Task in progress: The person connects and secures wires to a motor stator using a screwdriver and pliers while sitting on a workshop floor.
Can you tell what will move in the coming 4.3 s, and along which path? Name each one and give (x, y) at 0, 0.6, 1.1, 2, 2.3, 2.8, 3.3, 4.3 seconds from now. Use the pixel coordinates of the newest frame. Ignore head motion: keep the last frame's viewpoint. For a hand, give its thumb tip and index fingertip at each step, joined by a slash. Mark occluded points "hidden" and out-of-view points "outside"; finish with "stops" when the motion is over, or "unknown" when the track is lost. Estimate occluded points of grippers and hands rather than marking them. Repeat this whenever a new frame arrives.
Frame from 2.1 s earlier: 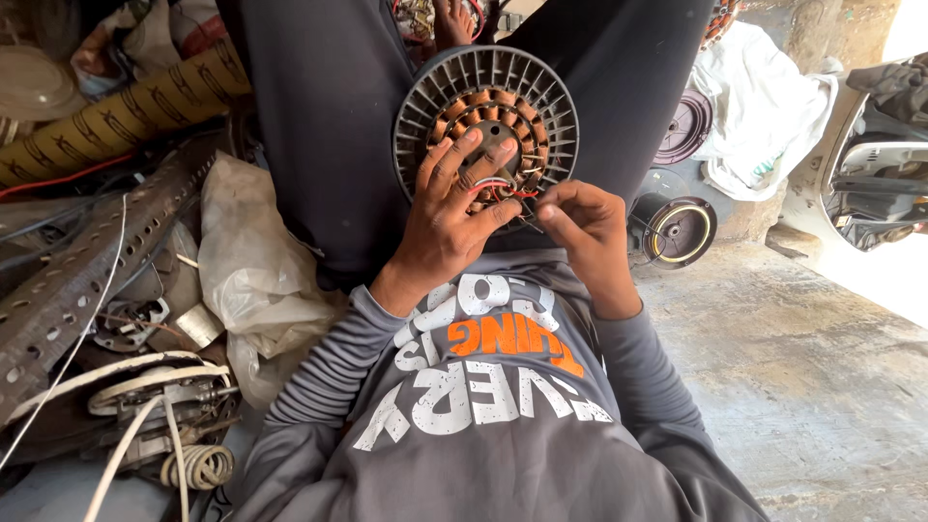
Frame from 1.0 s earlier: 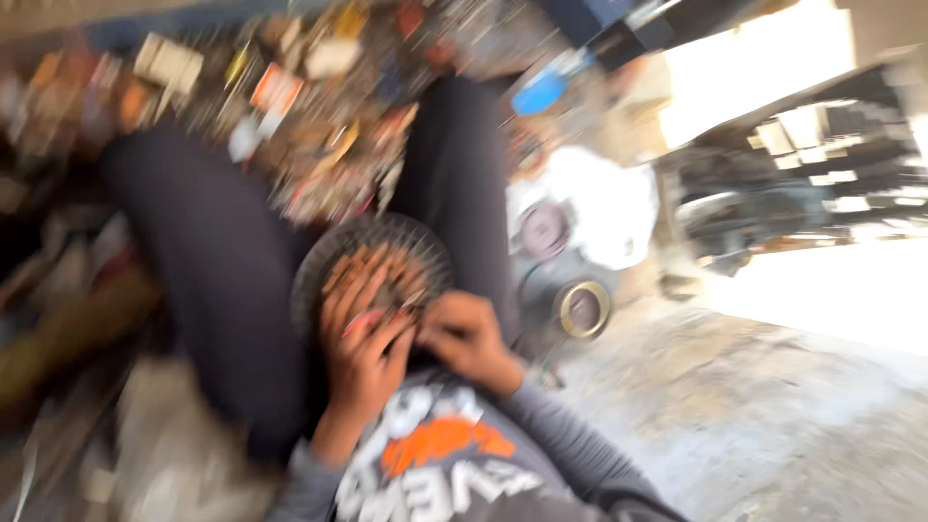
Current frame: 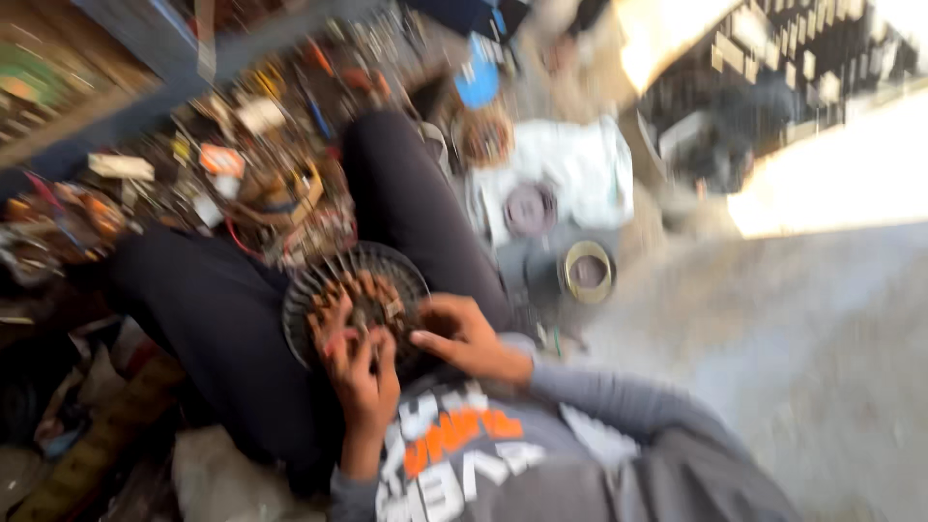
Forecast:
left hand: (390, 348)/(386, 343) (393, 343)/(388, 340) (392, 340)/(386, 336) (389, 340)/(382, 338) (390, 338)/(383, 342) (371, 333)/(371, 330) (376, 332)/(372, 330) (368, 341)/(371, 334)
right hand: (417, 341)/(419, 330) (409, 343)/(411, 347) (409, 339)/(413, 338) (426, 320)/(428, 319) (421, 319)/(420, 315) (423, 317)/(421, 311) (426, 316)/(424, 312) (386, 339)/(384, 327)

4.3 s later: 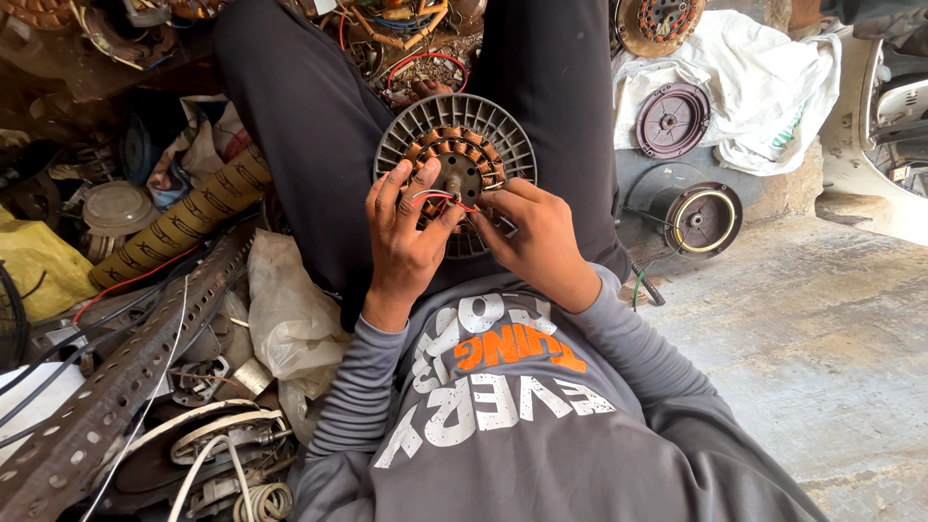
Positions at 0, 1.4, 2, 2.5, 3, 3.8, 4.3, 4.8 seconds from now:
left hand: (456, 209)/(461, 204) (461, 197)/(461, 195) (461, 193)/(469, 193) (462, 194)/(464, 187) (464, 191)/(468, 190) (470, 196)/(473, 193) stops
right hand: (478, 215)/(480, 201) (533, 204)/(538, 204) (529, 205)/(536, 205) (522, 208)/(529, 203) (522, 209)/(528, 204) (514, 208)/(517, 195) (513, 206)/(517, 195) (490, 215)/(494, 199)

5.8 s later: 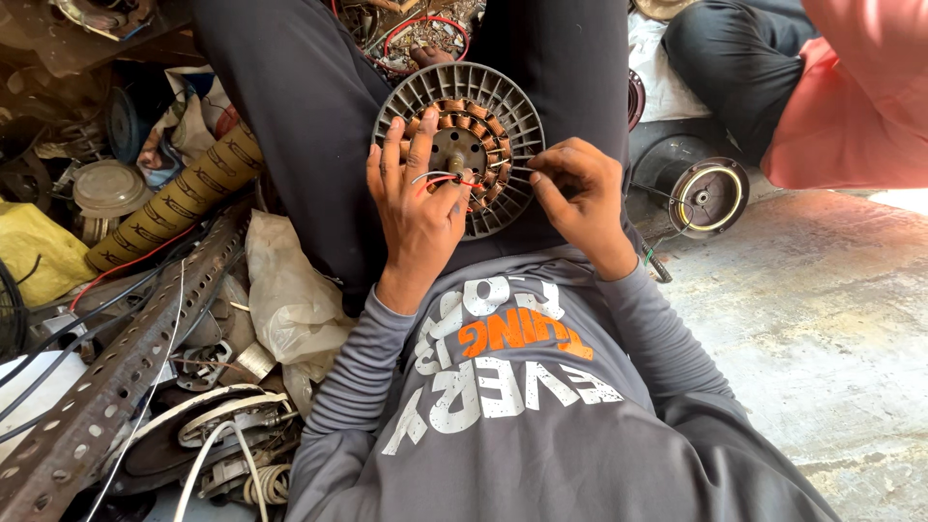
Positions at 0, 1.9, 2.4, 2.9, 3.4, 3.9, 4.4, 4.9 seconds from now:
round motor stator with copper coils, lead wires and ribbed housing: (458, 149) (453, 157) (450, 152) (446, 164) (441, 162) (439, 152) stops
blue-handled screwdriver: hidden outside outside outside (612, 135) (572, 143) (532, 116) (488, 117)
left hand: (469, 180)/(462, 186) (465, 190)/(455, 194) (462, 196)/(457, 193) (461, 190)/(457, 189) (453, 181)/(449, 177) (453, 177)/(450, 174) stops
right hand: (536, 173)/(533, 166) outside outside outside (653, 127)/(652, 119) (592, 120)/(617, 102) (533, 99)/(550, 76) (487, 102)/(490, 72)

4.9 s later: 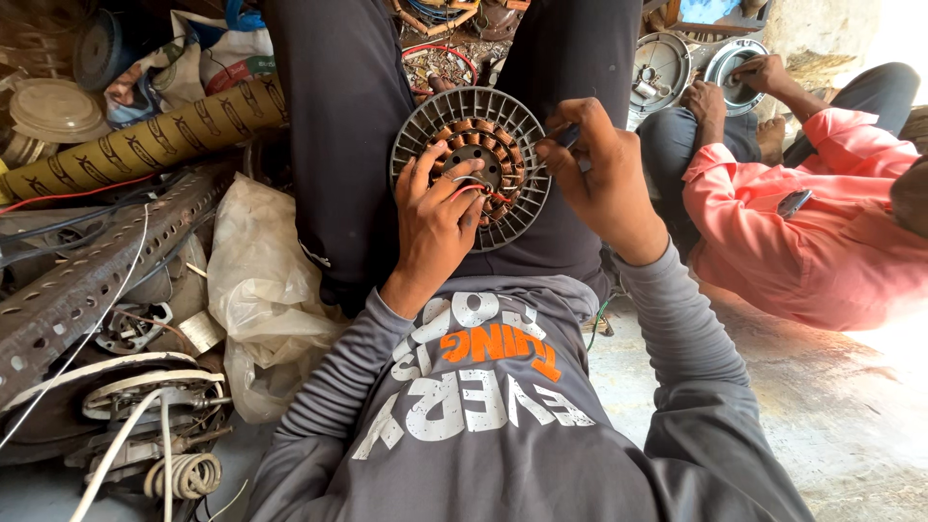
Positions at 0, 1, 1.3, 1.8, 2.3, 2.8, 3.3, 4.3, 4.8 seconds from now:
blue-handled screwdriver: (545, 154) (541, 144) (551, 140) (549, 149) (557, 157) (572, 203) (539, 215) (522, 199) (523, 193)
left hand: (479, 198)/(478, 192) (480, 199)/(477, 194) (479, 201)/(476, 196) (481, 201)/(475, 201) (480, 201)/(475, 197) (481, 199)/(476, 195) (482, 196)/(480, 193) (459, 196)/(466, 193) (461, 196)/(465, 196)
right hand: (543, 141)/(557, 117) (541, 147)/(544, 119) (549, 119)/(556, 99) (552, 116)/(561, 100) (574, 118)/(580, 104) (572, 205)/(586, 217) (532, 223)/(539, 214) (508, 209)/(514, 194) (508, 209)/(514, 195)

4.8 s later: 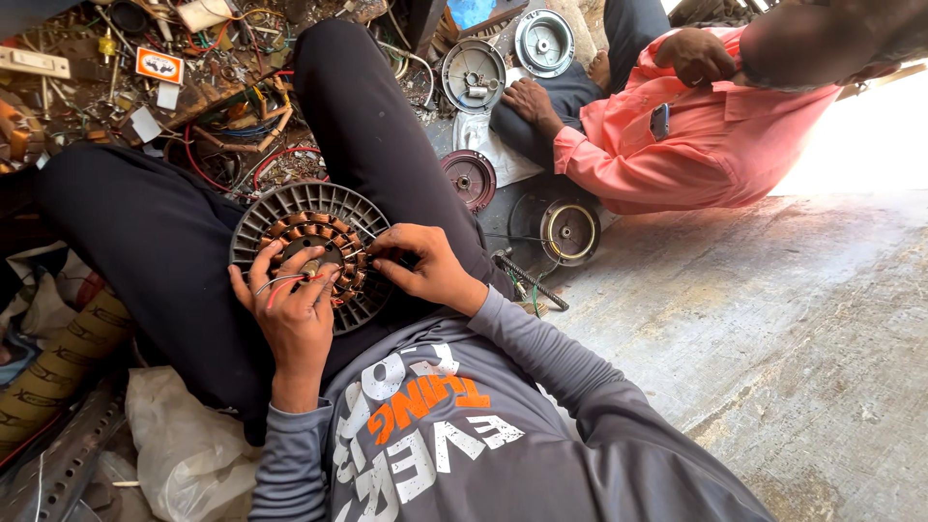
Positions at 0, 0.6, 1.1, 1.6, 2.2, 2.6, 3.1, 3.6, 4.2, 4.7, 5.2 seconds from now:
blue-handled screwdriver: (380, 244) (380, 241) (383, 246) (377, 243) (368, 240) (357, 238) (353, 224) (367, 238) (368, 247) (358, 237) (358, 239)
right hand: (377, 264)/(373, 250) (376, 261)/(372, 247) (378, 262)/(372, 249) (379, 252)/(376, 240) (373, 256)/(367, 246) (357, 255)/(344, 242) (346, 236)/(339, 227) (370, 246)/(364, 236) (361, 257)/(347, 250) stops

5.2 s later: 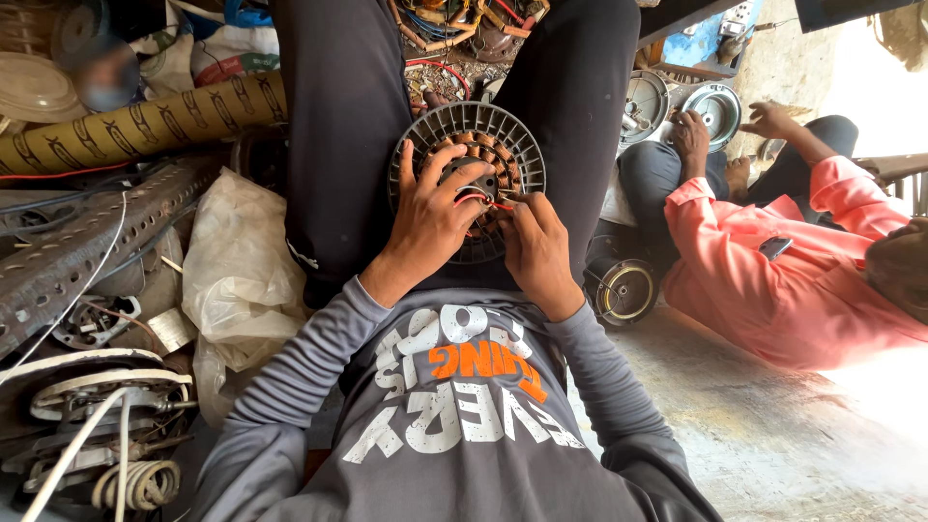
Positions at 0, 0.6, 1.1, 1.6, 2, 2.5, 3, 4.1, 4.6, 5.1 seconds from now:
blue-handled screwdriver: (525, 203) (526, 197) (526, 198) (527, 199) (530, 212) (538, 216) (544, 214) (542, 206) (535, 206) (532, 205)
left hand: (480, 208)/(474, 213) (483, 210)/(478, 214) (484, 210)/(482, 209) (491, 214)/(479, 212) (502, 236)/(495, 222) (507, 231)/(502, 214) (505, 221)/(499, 210) (500, 208)/(501, 204) (501, 211)/(499, 213) (500, 200)/(496, 205)
right hand: (505, 220)/(504, 206) (518, 211)/(509, 188) (510, 212)/(511, 200) (509, 217)/(511, 204) (514, 221)/(514, 211) (518, 221)/(521, 213) (522, 219)/(526, 210) (520, 226)/(514, 217) stops

